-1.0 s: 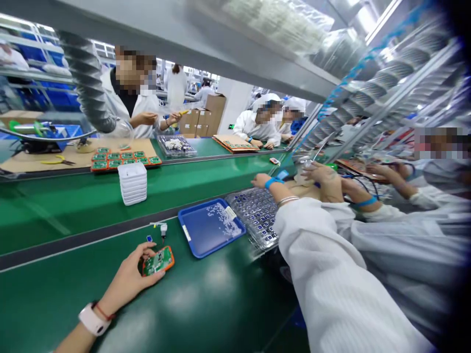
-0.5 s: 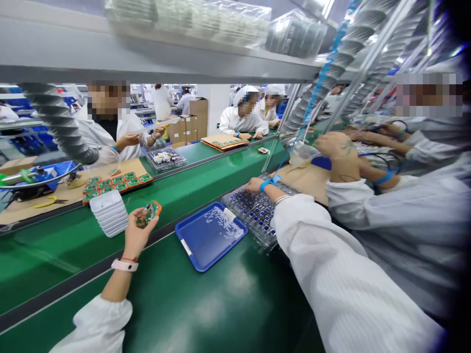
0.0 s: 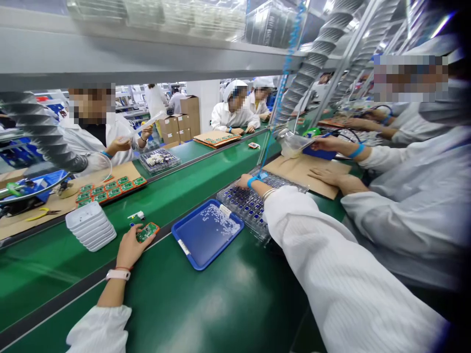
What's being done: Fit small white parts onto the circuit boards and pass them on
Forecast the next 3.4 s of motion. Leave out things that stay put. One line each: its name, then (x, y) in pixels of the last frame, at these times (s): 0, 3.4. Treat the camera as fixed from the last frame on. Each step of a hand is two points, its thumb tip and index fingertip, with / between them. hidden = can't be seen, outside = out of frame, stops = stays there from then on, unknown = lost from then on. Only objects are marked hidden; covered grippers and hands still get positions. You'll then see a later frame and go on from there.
green circuit board in orange housing: (147, 232) (113, 227)
left hand: (154, 234)/(143, 225) (123, 228)/(105, 224)
right hand: (229, 189)/(239, 189) (225, 187)/(226, 186)

